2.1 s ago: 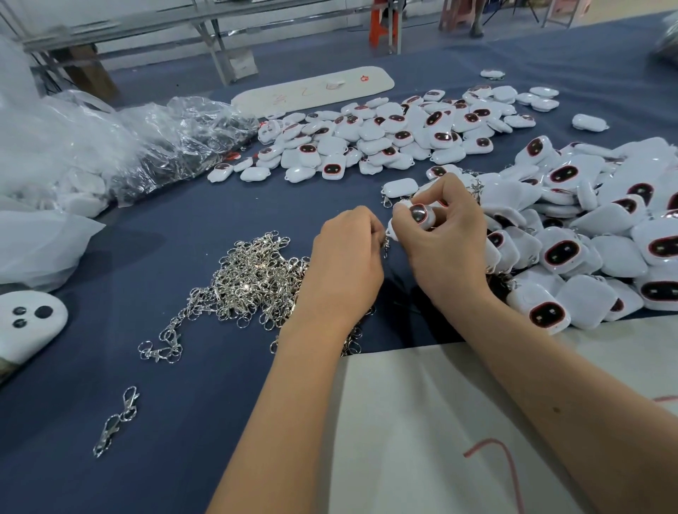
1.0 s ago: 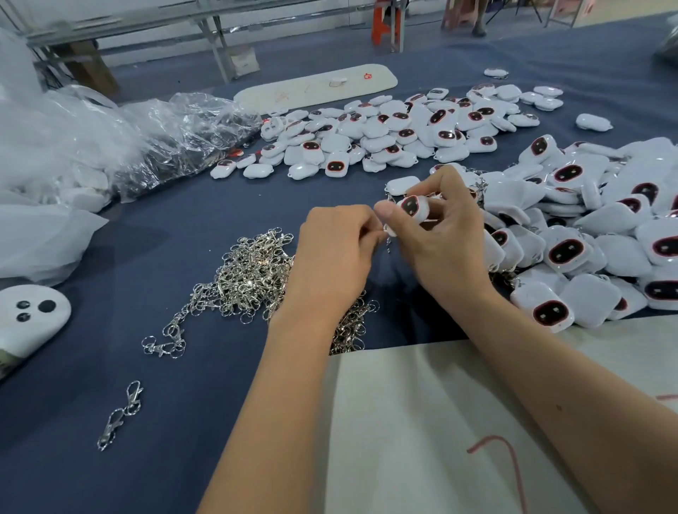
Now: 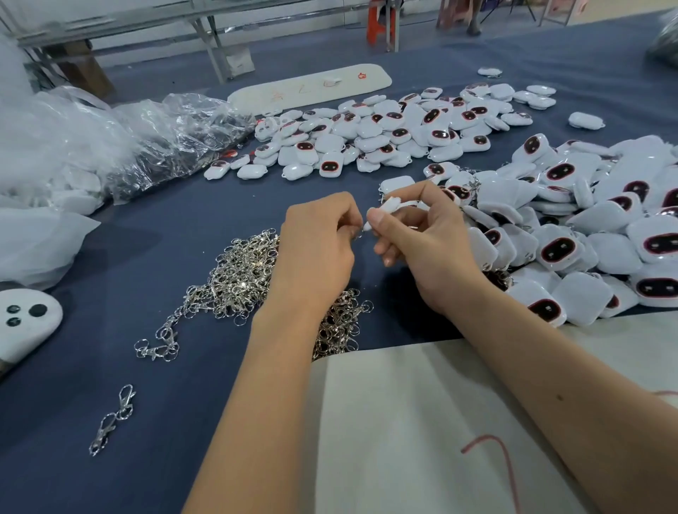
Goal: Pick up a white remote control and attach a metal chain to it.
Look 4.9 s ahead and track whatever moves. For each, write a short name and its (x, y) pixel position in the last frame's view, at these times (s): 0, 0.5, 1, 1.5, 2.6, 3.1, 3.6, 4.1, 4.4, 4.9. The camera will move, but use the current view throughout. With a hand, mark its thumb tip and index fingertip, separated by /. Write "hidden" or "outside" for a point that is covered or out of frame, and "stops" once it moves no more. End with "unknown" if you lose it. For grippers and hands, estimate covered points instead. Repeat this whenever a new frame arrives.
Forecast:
white remote control fob: (386, 210) (385, 199) (380, 206) (383, 210) (385, 206) (406, 207) (406, 207) (406, 207) hidden hidden
metal keychain clasp: (358, 229) (357, 204) (351, 207) (342, 226) (353, 224) (405, 232) hidden hidden hidden hidden
white remote control fob: (331, 165) (331, 165) (331, 165) (331, 165) (331, 165) (331, 165) (326, 169) (348, 188) (363, 202) (397, 232)
metal keychain clasp: hidden hidden hidden hidden hidden hidden (306, 256) (320, 257) (328, 249) (362, 238)
left hand: (345, 231)/(358, 232) (360, 215)/(358, 207) (350, 215)/(348, 209) (346, 233)/(355, 234) (357, 229)/(362, 224) (326, 216)/(333, 221) (309, 263)/(306, 253) (317, 255)/(314, 258) (321, 245)/(319, 254) (359, 238)/(359, 238)
right hand: (370, 215)/(389, 204) (381, 204)/(391, 190) (373, 209)/(389, 200) (374, 207)/(390, 207) (376, 206)/(392, 198) (431, 184)/(470, 165) (336, 202)/(316, 171) (331, 206)/(344, 192) (404, 194)/(397, 176) (360, 214)/(362, 214)

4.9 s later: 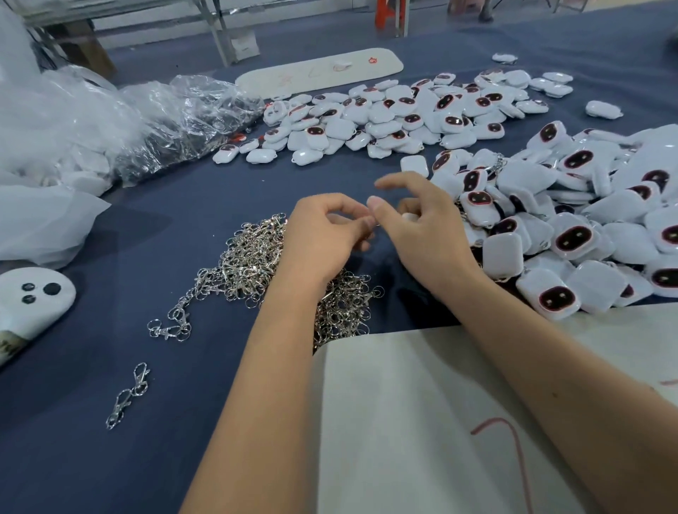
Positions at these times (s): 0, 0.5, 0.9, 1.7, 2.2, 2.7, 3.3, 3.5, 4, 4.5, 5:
white remote control fob: (410, 217) (410, 220) (409, 222) (416, 214) (431, 207) (431, 207) (419, 215) (425, 210) (416, 216) (426, 210) (413, 219)
metal keychain clasp: (374, 224) (368, 224) (364, 224) (372, 214) (384, 235) (377, 239) (368, 201) (367, 204) (361, 199) (369, 198) (372, 221)
left hand: (371, 223)/(371, 223) (372, 232)/(356, 215) (357, 221)/(345, 213) (364, 218)/(364, 217) (352, 221)/(358, 218) (364, 234)/(369, 234) (350, 201)/(357, 199) (344, 203)/(352, 200) (341, 198)/(346, 195) (348, 203)/(352, 200) (368, 214)/(370, 217)
right hand: (373, 199)/(374, 199) (374, 213)/(373, 225) (373, 216)/(366, 210) (379, 209)/(376, 210) (409, 194)/(395, 188) (419, 200)/(399, 186) (378, 205)/(373, 219) (383, 204)/(380, 202) (371, 214)/(370, 203) (386, 200)/(383, 197) (381, 211)/(377, 209)

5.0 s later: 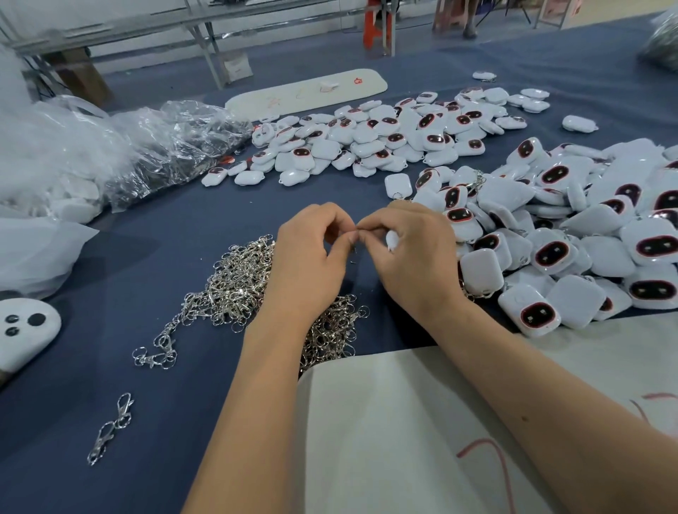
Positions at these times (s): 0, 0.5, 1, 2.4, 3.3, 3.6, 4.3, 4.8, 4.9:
white remote control fob: (394, 240) (403, 230) (406, 228) (397, 235) (403, 232) (407, 230) (395, 241) (401, 236) (401, 235)
metal keychain clasp: (355, 242) (357, 216) (362, 224) (352, 236) (363, 226) (362, 228) (358, 234) (357, 227) (358, 228)
left hand: (351, 235)/(353, 238) (352, 223)/(355, 223) (357, 226)/(360, 226) (344, 237)/(350, 240) (352, 224)/(354, 230) (355, 220)/(356, 225) (352, 232)/(356, 240) (348, 229)/(355, 233) (348, 228)/(355, 231)
right hand: (365, 232)/(360, 230) (366, 225)/(361, 225) (371, 218)/(367, 222) (362, 234)/(359, 239) (371, 221)/(367, 223) (370, 222)/(364, 221) (369, 228)/(363, 234) (363, 232)/(354, 227) (364, 232)/(354, 228)

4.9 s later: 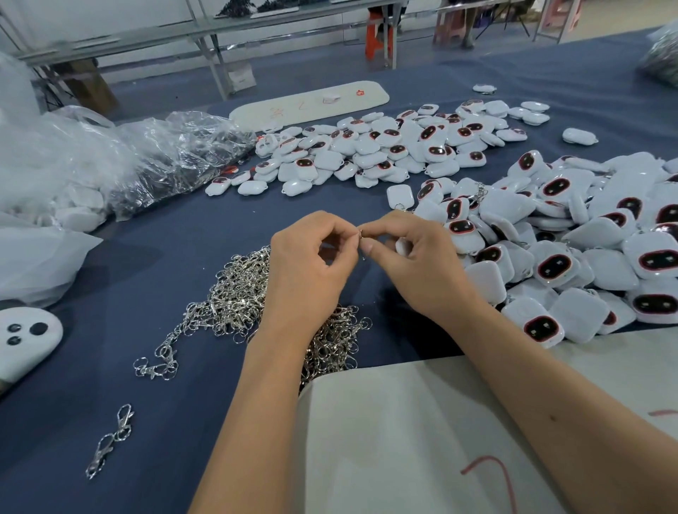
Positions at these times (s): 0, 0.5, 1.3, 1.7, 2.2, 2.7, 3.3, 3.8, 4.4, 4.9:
white remote control fob: (404, 247) (409, 244) (408, 240) (393, 230) (397, 235) (399, 239) (396, 241) (404, 236) (383, 232) (377, 240)
metal keychain clasp: (360, 240) (363, 236) (367, 223) (359, 255) (379, 265) (383, 261) (381, 266) (384, 257) (361, 244) (355, 264)
left hand: (351, 239)/(357, 242) (351, 231)/(357, 234) (357, 221)/(361, 225) (341, 243)/(352, 251) (360, 251)/(369, 262) (360, 254)/(370, 263) (359, 258)/(370, 262) (375, 255)/(379, 245) (351, 242)/(355, 240) (336, 258)/(354, 260)
right hand: (367, 244)/(356, 239) (373, 232)/(364, 232) (372, 228)/(361, 228) (379, 226)/(389, 214) (388, 210)/(388, 228) (394, 217)/(392, 232) (389, 218)/(389, 235) (402, 217)/(403, 232) (388, 202)/(377, 219) (369, 214)/(367, 235)

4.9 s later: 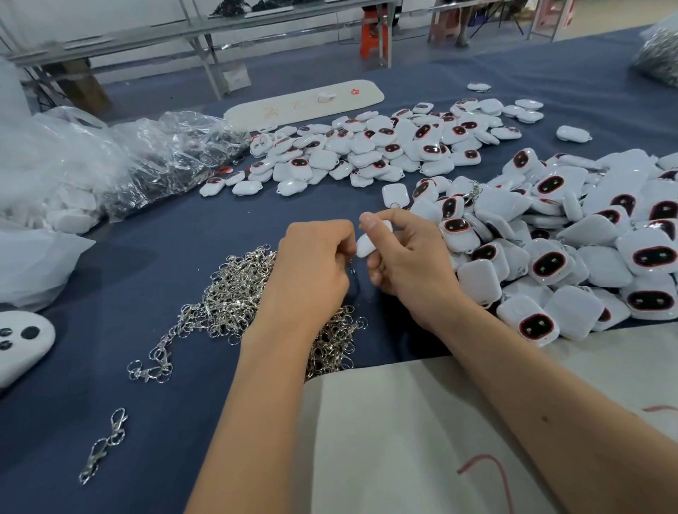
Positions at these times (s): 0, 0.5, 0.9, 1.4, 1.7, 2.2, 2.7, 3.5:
white remote control fob: (372, 240) (376, 221) (377, 219) (379, 223) (377, 216) (369, 229) (376, 216) (422, 215)
metal keychain clasp: (351, 264) (357, 235) (351, 236) (357, 259) (356, 232) (354, 231) (352, 230) hidden
left hand: (332, 258)/(350, 259) (349, 230)/(357, 226) (346, 231)/(345, 226) (351, 244)/(353, 240) (351, 233)/(359, 232) (335, 249)/(349, 252) (349, 227)/(357, 226) (355, 239)/(357, 243)
right hand: (364, 213)/(362, 235) (390, 198)/(368, 211) (371, 215)/(363, 221) (369, 212)/(370, 230) (376, 214)/(366, 212) (358, 234)/(358, 219) (373, 229)/(365, 202) (425, 196)/(477, 168)

